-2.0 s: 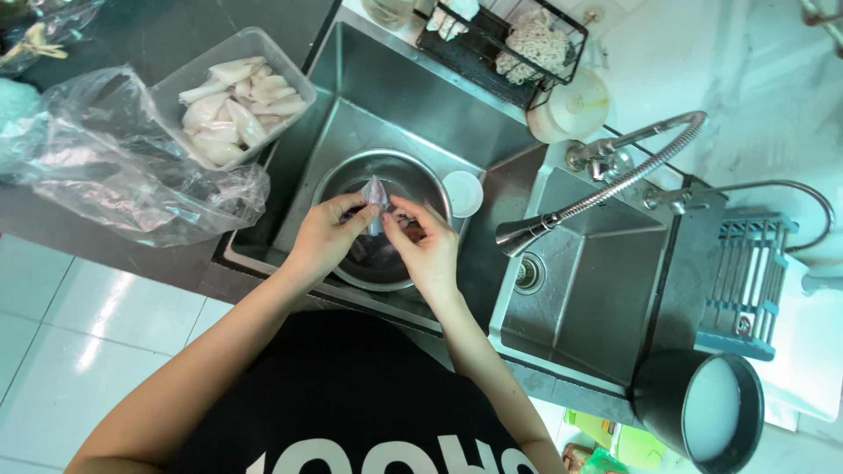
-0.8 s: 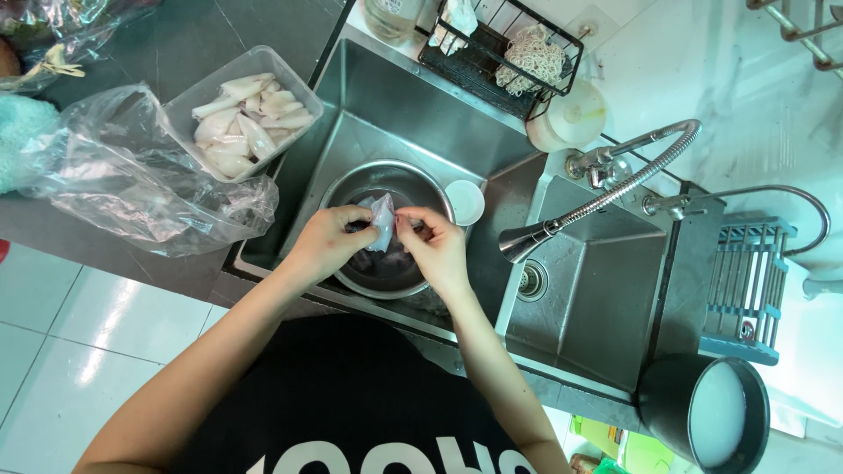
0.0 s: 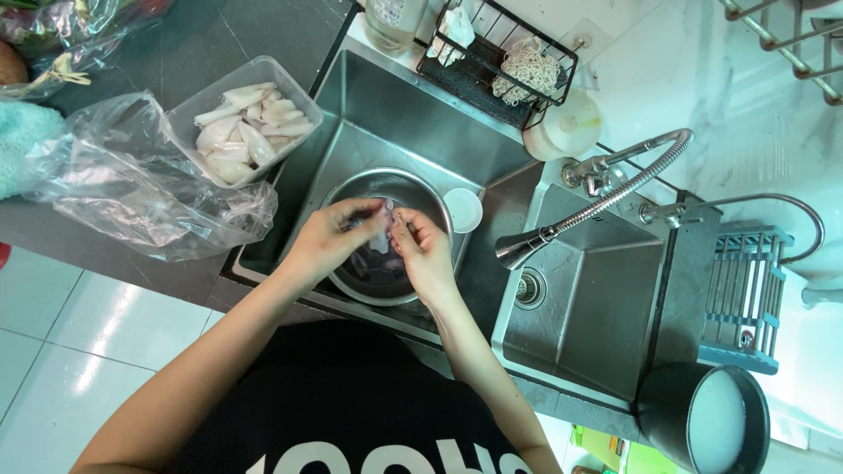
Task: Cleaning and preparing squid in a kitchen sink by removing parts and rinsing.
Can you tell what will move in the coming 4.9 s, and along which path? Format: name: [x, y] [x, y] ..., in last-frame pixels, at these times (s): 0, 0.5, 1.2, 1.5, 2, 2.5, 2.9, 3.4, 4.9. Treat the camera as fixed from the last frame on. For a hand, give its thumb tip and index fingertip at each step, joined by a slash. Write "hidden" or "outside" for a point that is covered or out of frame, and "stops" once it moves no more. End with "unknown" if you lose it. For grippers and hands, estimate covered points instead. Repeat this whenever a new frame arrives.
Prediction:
left hand: [379, 221]/[383, 205] [375, 226]/[384, 222] [370, 220]/[378, 214] [368, 219]/[377, 212] [378, 238]/[379, 212] [377, 232]/[383, 215] [374, 218]/[377, 213] [378, 225]/[379, 219] [375, 214]/[377, 212]
right hand: [394, 225]/[388, 215] [409, 219]/[402, 215] [387, 236]/[389, 226] [383, 235]/[383, 234] [403, 217]/[408, 214] [439, 196]/[443, 197] [398, 219]/[394, 212] [393, 220]/[398, 215] [414, 216]/[407, 208]

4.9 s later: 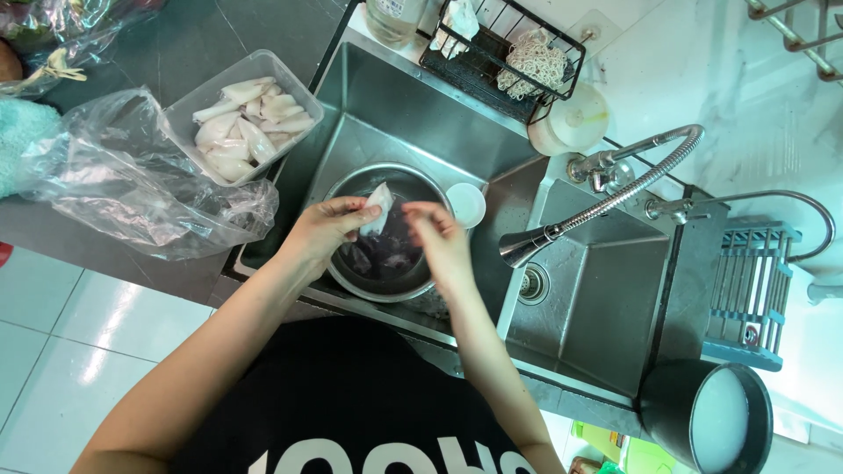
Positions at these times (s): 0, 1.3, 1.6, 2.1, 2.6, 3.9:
small white squid tube: [377, 211] [373, 203] [372, 201] [361, 193] [372, 204] [376, 204]
left hand: [375, 213]/[377, 211] [370, 208]/[372, 202] [367, 204]/[369, 199] [356, 197]/[361, 192] [372, 215]/[377, 203] [376, 208]/[369, 187]
right hand: [414, 216]/[407, 208] [390, 221]/[388, 219] [393, 218]/[390, 220] [418, 216]/[411, 219] [385, 222]/[390, 210] [394, 217]/[391, 212]

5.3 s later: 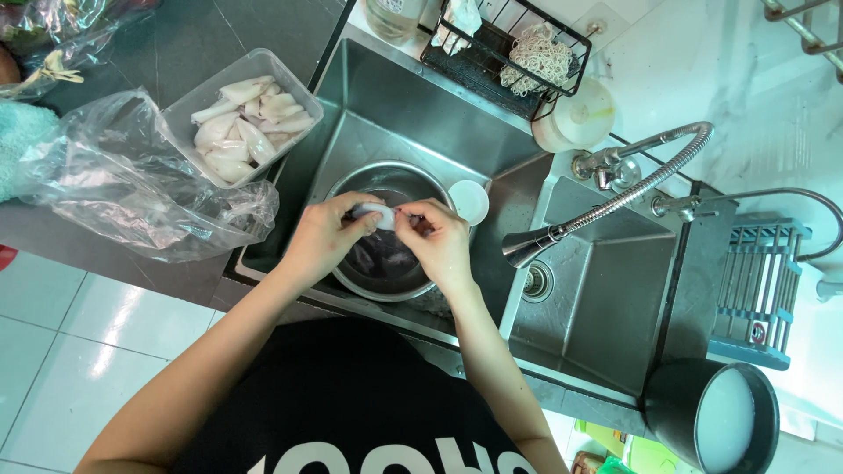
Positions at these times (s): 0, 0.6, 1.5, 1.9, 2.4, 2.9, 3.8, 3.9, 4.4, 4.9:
small white squid tube: [375, 215] [306, 153] [302, 93] stops
small squid with purple skin: hidden hidden [395, 255] [369, 242] [392, 222] [400, 222] [400, 209] [401, 209] [394, 212] [394, 209]
left hand: [376, 220]/[376, 202] [289, 150]/[293, 145] [359, 221]/[356, 210] [356, 223]/[356, 215] [382, 225]/[386, 218] [386, 232]/[385, 222] [384, 208]/[388, 204] [385, 209]/[388, 205] [392, 209]/[391, 194] [393, 219]/[379, 178]
right hand: [399, 218]/[400, 210] [426, 220]/[428, 218] [397, 256]/[401, 235] [376, 250]/[372, 252] [401, 230]/[399, 223] [400, 226]/[404, 214] [420, 213]/[420, 211] [424, 212]/[425, 213] [407, 223]/[409, 206] [407, 216]/[412, 204]

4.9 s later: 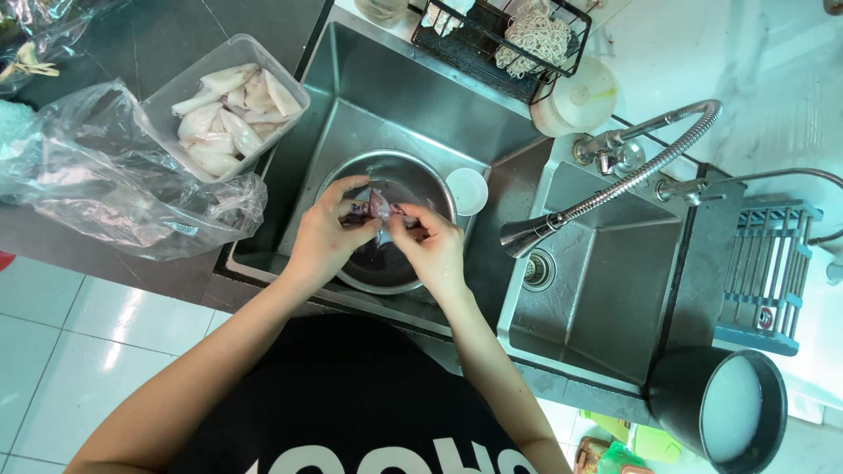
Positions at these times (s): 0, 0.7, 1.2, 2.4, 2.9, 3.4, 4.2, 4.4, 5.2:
left hand: [379, 225]/[363, 181] [382, 233]/[372, 184] [377, 230]/[365, 182] [377, 215]/[368, 175] [371, 207]/[371, 183] [386, 217]/[393, 203] [375, 222]/[380, 224] [375, 219]/[384, 227] [379, 211]/[383, 222]
right hand: [394, 220]/[399, 208] [391, 226]/[392, 217] [397, 229]/[395, 218] [415, 224]/[408, 221] [415, 215]/[410, 210] [403, 216]/[405, 184] [416, 220]/[415, 213] [405, 224]/[406, 203] [403, 218]/[407, 198]

